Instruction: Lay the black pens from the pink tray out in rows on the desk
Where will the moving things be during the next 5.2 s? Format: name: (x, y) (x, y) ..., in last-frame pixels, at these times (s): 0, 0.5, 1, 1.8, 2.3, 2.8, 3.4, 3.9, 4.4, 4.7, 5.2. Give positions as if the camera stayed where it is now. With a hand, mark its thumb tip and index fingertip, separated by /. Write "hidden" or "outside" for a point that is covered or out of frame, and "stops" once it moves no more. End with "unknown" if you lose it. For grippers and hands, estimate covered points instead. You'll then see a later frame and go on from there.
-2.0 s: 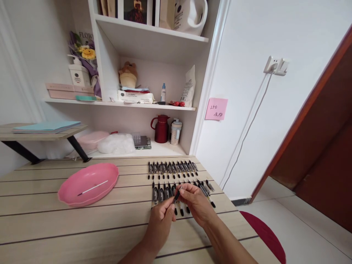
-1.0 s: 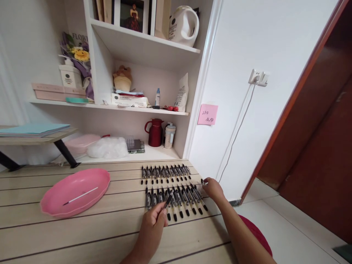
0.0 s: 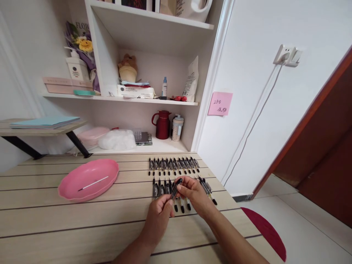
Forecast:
black pen: (173, 194) (171, 194) (104, 167) (94, 183) stops
black pen: (210, 194) (210, 194) (210, 194) (221, 199) (188, 195) (178, 206) (185, 205) stops
clear and black pen cap: (178, 183) (176, 184) (109, 162) (100, 174) stops
left hand: (173, 202)/(177, 200) (171, 201)/(175, 201) (104, 174)/(106, 169) (151, 184)/(155, 178) (186, 191)/(188, 193) (176, 203)/(179, 212) (181, 211)/(184, 220) (184, 211)/(185, 219) (185, 214)/(186, 221) stops
right hand: (177, 187)/(175, 183) (177, 187)/(175, 182) (199, 171)/(197, 171) (216, 201)/(219, 203) (195, 209)/(197, 213) (214, 190)/(213, 184) (196, 182)/(195, 180) (190, 189)/(189, 184) (189, 193)/(187, 192) (189, 193)/(193, 198) (190, 193)/(189, 192)

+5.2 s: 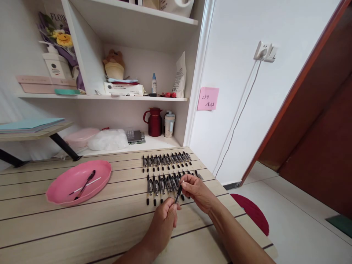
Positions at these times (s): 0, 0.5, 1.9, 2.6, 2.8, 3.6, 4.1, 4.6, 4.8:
black pen: (178, 194) (178, 195) (178, 193) (176, 191) (175, 191) (158, 163) (106, 164) (95, 176) (90, 181)
clear and black pen cap: hidden hidden (198, 175) (187, 168) (179, 173) (160, 154) (110, 159) (100, 168) (97, 172)
left hand: (178, 206)/(180, 212) (178, 206)/(180, 211) (177, 205)/(179, 210) (176, 203)/(178, 209) (175, 200)/(177, 207) (160, 169)/(162, 170) (102, 171)/(101, 177) (111, 171)/(108, 172) (139, 176)/(140, 176)
right hand: (182, 185)/(181, 184) (182, 185)/(183, 185) (199, 171)/(200, 171) (187, 168)/(187, 163) (180, 173)/(179, 168) (157, 156)/(158, 154) (184, 154)/(184, 158) (198, 177)/(202, 180) (202, 181)/(205, 183)

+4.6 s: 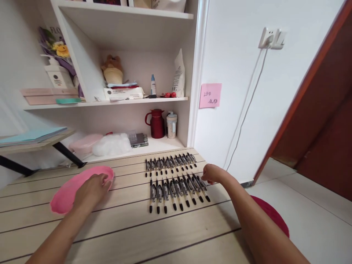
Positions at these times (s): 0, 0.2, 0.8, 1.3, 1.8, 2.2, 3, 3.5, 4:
black pen: (97, 183) (92, 189) stops
black pen: (203, 191) (203, 191) (205, 192) (180, 176) (154, 176) (165, 179) (160, 174) (158, 171) (158, 171)
left hand: (112, 178)/(110, 179) (141, 182)/(142, 182) (185, 197)/(187, 199) (180, 167)/(182, 171) (157, 175)/(159, 181) (165, 184)/(167, 192) (160, 180)/(162, 187) stops
right hand: (204, 181)/(209, 184) (208, 185)/(212, 187) (209, 196)/(205, 192) (193, 178)/(194, 178) (213, 189)/(208, 185) (178, 163)/(179, 162) (162, 163)/(163, 164) (161, 160)/(161, 161) (160, 163)/(158, 161)

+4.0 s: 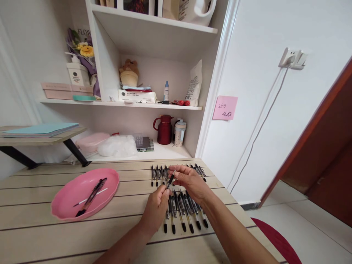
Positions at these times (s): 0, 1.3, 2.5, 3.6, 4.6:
left hand: (170, 191)/(172, 198) (167, 190)/(167, 197) (166, 189)/(168, 195) (169, 191)/(171, 197) (115, 170)/(112, 171)
right hand: (174, 174)/(171, 172) (173, 174)/(176, 177) (211, 194)/(209, 190) (171, 175)/(172, 177) (200, 181)/(202, 184)

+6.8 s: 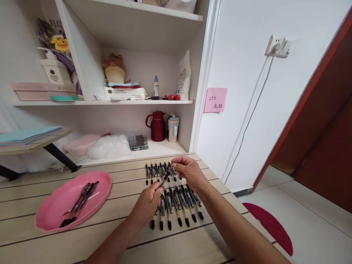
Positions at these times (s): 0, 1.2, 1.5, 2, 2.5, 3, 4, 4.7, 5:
clear and black pen cap: hidden hidden hidden hidden hidden hidden (179, 157) (166, 169) (165, 171)
right hand: (173, 165)/(173, 163) (168, 172)/(170, 171) (169, 171)/(172, 170) (168, 172)/(172, 173) (167, 171)/(165, 170) (167, 169)/(168, 172) (180, 157)/(181, 155) (163, 171)/(162, 168) (162, 173)/(162, 168)

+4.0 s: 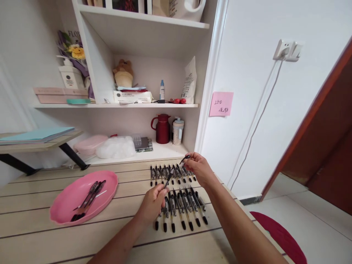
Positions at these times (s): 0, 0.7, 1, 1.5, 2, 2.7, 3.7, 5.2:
black pen: (167, 182) (167, 180) (166, 181) (87, 183) hidden hidden hidden hidden
black pen: (201, 210) (201, 210) (201, 210) (201, 210) (201, 210) (176, 193) (170, 191) (167, 186)
clear and black pen cap: (184, 159) (171, 171) (170, 173) (91, 178) hidden hidden hidden hidden
left hand: (167, 190)/(169, 194) (166, 190)/(169, 194) (167, 192)/(169, 198) (85, 202)/(83, 205) (101, 183)/(97, 187) (178, 188)/(181, 192) (171, 201)/(173, 207) (167, 196)/(167, 205)
right hand: (185, 160)/(186, 157) (168, 173)/(167, 169) (167, 174)/(167, 170) (177, 165)/(176, 168) (199, 186)/(204, 193) (188, 204)/(192, 211) (190, 174)/(189, 174) (171, 177)/(171, 176)

